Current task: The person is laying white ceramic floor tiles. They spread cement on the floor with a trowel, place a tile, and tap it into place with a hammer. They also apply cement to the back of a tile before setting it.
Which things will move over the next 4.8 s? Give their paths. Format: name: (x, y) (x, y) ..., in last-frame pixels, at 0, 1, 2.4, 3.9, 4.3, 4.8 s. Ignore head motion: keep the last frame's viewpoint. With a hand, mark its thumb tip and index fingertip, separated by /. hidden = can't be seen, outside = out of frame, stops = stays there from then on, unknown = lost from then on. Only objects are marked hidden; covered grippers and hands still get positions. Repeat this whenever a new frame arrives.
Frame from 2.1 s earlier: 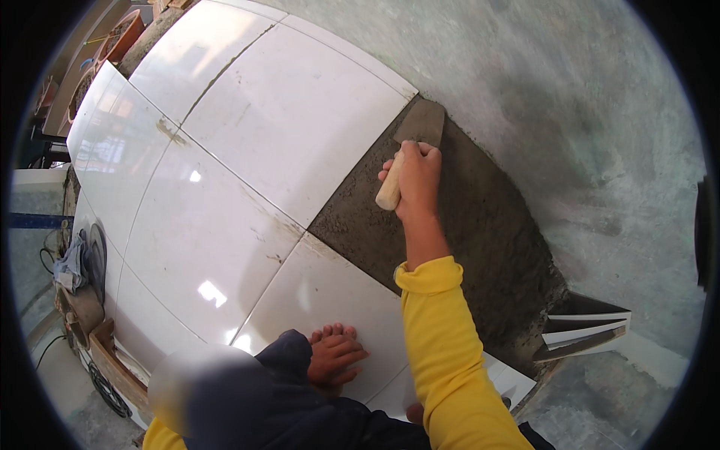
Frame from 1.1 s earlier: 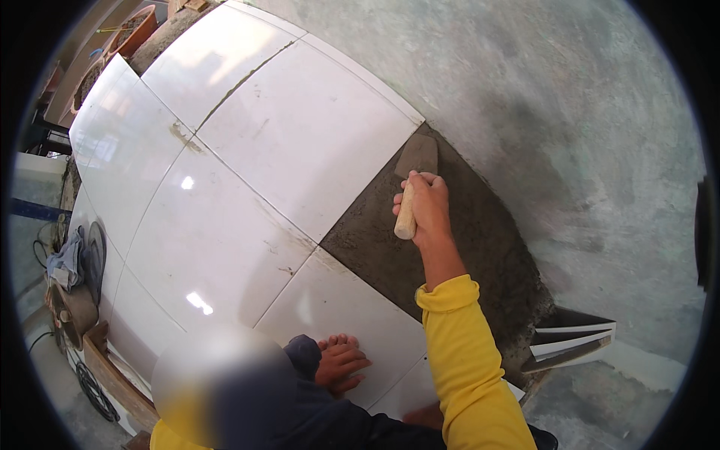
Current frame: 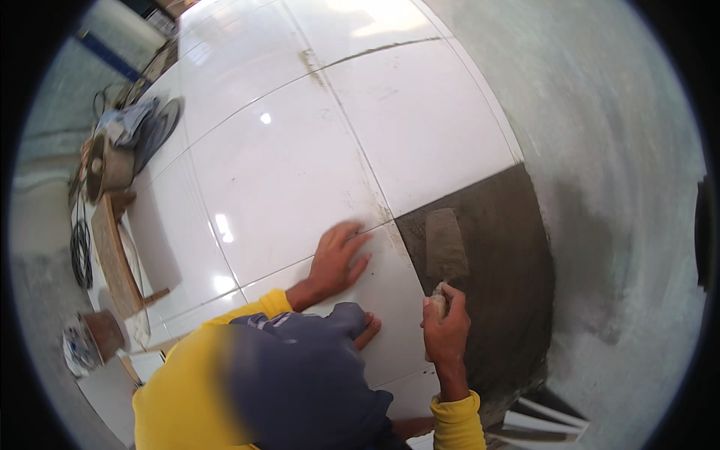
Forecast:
cement-coated trowel with wooden handle: (442, 276) (423, 266) (380, 138) (491, 382) (461, 411) (445, 370)
left hand: (366, 258)/(371, 238) (351, 234)/(357, 222) (379, 233)/(383, 224) (396, 286)/(403, 258) (412, 333)/(425, 309) (378, 320)/(378, 305)
right hand: (431, 301)/(444, 288) (407, 306)/(419, 285) (403, 156)/(403, 137) (488, 403)/(496, 395) (454, 428)/(465, 421) (443, 393)/(452, 381)

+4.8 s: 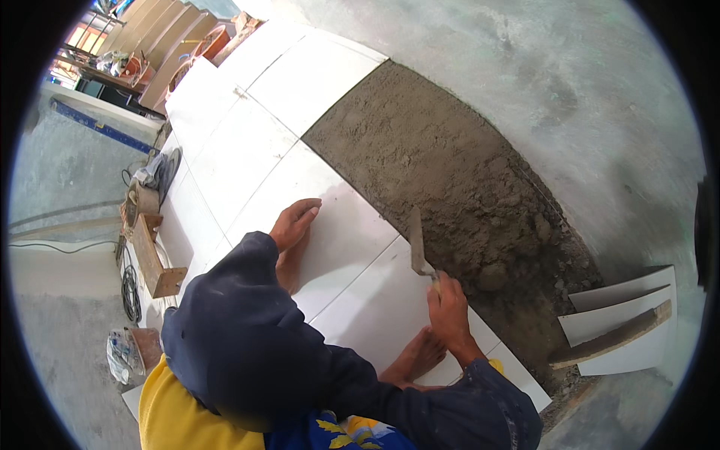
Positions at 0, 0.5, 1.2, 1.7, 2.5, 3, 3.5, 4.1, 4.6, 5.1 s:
cement-coated trowel with wooden handle: (424, 262) (481, 278) (533, 335) stops
wooden plank: (613, 337) (613, 337) (613, 337) (594, 349) (557, 363) stops
white ceramic tile with terracotta back: (618, 331) (618, 331) (618, 331) (618, 331) (610, 331) (609, 334) (623, 331) (645, 351) (435, 142) (397, 145)
left hand: (316, 211)/(319, 204) (311, 209)/(316, 205) (307, 199)/(313, 197) (308, 197)/(312, 195) (249, 211)/(252, 202) (422, 196)/(423, 186) (605, 321)/(605, 297) (638, 313)/(634, 294) (374, 83)/(359, 93) (364, 101)/(352, 106)
right hand: (429, 289)/(438, 274) (482, 301)/(499, 289) (595, 341)/(609, 360) (579, 368)/(597, 362) (650, 343)/(656, 344) (635, 368)/(628, 370) (628, 377)/(625, 369) (640, 420)/(642, 408) (539, 226)/(540, 221) (460, 188)/(477, 193)

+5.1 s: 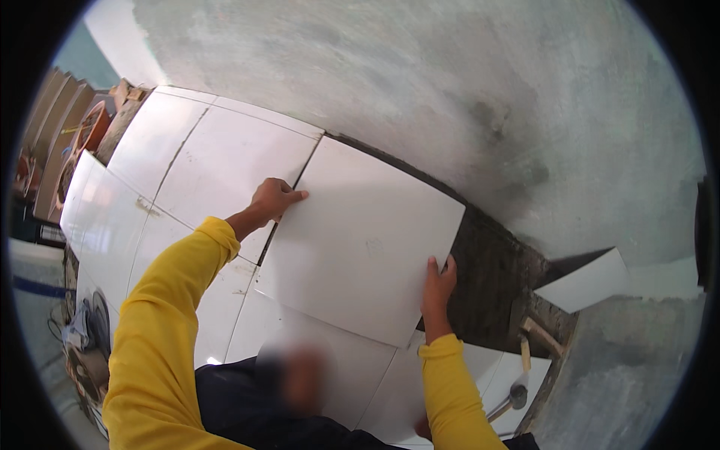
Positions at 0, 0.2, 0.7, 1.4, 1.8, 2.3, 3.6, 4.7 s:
white ceramic tile with terracotta back: (360, 240) (362, 233) (356, 227) (355, 230) (356, 222) (357, 223) (162, 282) outside
left hand: (306, 195)/(289, 202) (307, 185)/(295, 190) (306, 177)/(293, 181) (310, 182)/(296, 184) (307, 179)/(295, 183) (305, 178)/(294, 181) (147, 424)/(109, 402) outside/(160, 438)
right hand: (431, 259)/(442, 253) (433, 248)/(448, 245) (429, 238)/(447, 232) (432, 242)/(449, 237) (431, 238)/(449, 234) (429, 238)/(448, 233) (299, 301)/(268, 272) outside

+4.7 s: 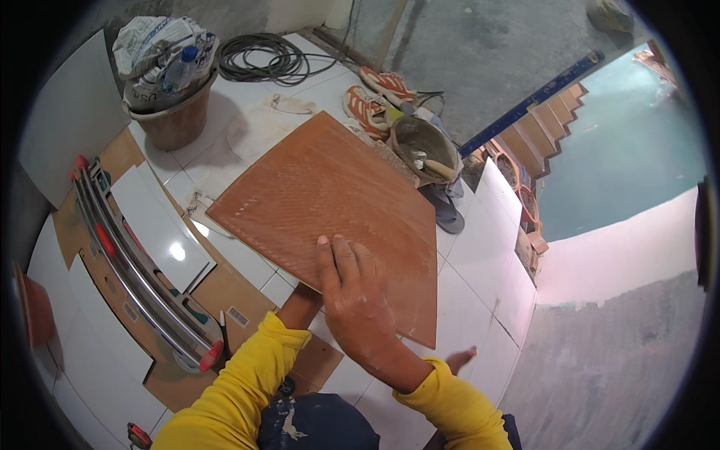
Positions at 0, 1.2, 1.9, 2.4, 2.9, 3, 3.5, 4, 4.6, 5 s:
white ceramic tile with terracotta back: (338, 219) (318, 230) (323, 228) (332, 227) (328, 228) (332, 228) (333, 234) (337, 229) (334, 232) (330, 237)
shiny steel trowel with wooden handle: (425, 163) (435, 145) (430, 154) (425, 164) (445, 156) (440, 158) (378, 182) (363, 193) (358, 197) (422, 248)
left hand: (316, 236)/(333, 227) (245, 260)/(239, 258) (272, 275)/(237, 262) (277, 265)/(244, 250) (280, 285)/(248, 270) (290, 295)/(257, 277) (317, 312)/(284, 287) (315, 305)/(284, 280) (315, 307)/(285, 280) (297, 291)/(309, 293)
right hand: (334, 285)/(328, 240) (447, 149)/(448, 148) (435, 163)/(444, 159) (432, 164)/(442, 174) (457, 163)/(456, 171) (454, 171)/(453, 172) (409, 209)/(405, 188) (391, 191)/(392, 189) (381, 204)/(376, 210) (440, 273)/(440, 262)

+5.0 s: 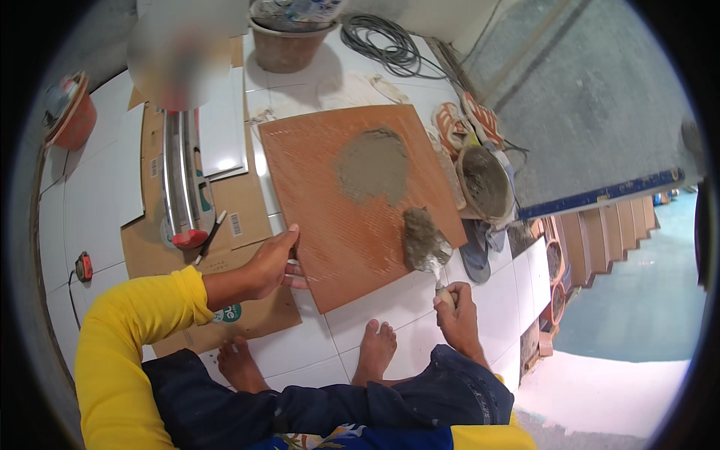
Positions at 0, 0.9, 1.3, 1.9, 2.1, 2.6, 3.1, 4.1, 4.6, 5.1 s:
shiny steel trowel with wooden handle: (434, 263) (451, 311) (444, 289) (424, 228) (378, 163) (400, 147) (435, 146) (321, 140) (433, 119) (346, 148)
left hand: (299, 227)/(310, 241) (295, 226)/(310, 251) (295, 225)/(310, 251) (322, 258)/(315, 249) (318, 258)/(302, 228) (322, 260)/(303, 222) (316, 263)/(298, 223) (324, 260)/(305, 222) stops
right hand: (439, 298)/(445, 288) (403, 319)/(408, 315) (457, 306)/(449, 310) (429, 227)/(415, 240) (378, 170)/(374, 186) (408, 165)/(417, 157) (446, 155)/(453, 152) (336, 141)/(345, 144) (442, 124)/(448, 128) (359, 146)/(368, 154)

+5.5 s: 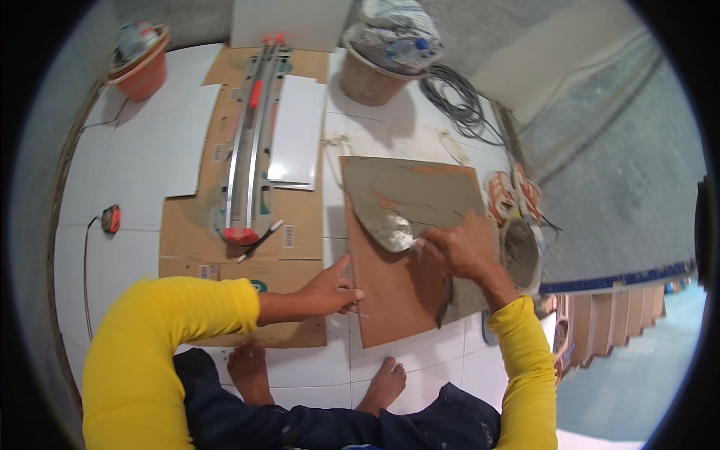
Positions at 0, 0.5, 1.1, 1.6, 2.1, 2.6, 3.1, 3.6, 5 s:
shiny steel trowel with wooden handle: (405, 238) (489, 308) (459, 271) (452, 296) (476, 196) (461, 206) (489, 198) (479, 207) (407, 302)
left hand: (361, 295)/(350, 259) (346, 298)/(347, 280) (350, 300)/(351, 288) (357, 299)/(354, 291) (358, 299)/(357, 293) (360, 300)/(357, 296) (359, 301)/(357, 296) (359, 300)/(357, 295) (346, 321)/(355, 297)
right hand: (424, 246)/(426, 241) (498, 318)/(491, 327) (472, 282)/(457, 287) (468, 313)/(468, 296) (486, 207)/(490, 205) (475, 218)/(479, 211) (497, 208)/(498, 210) (491, 211)/(489, 221) (433, 306)/(434, 302)

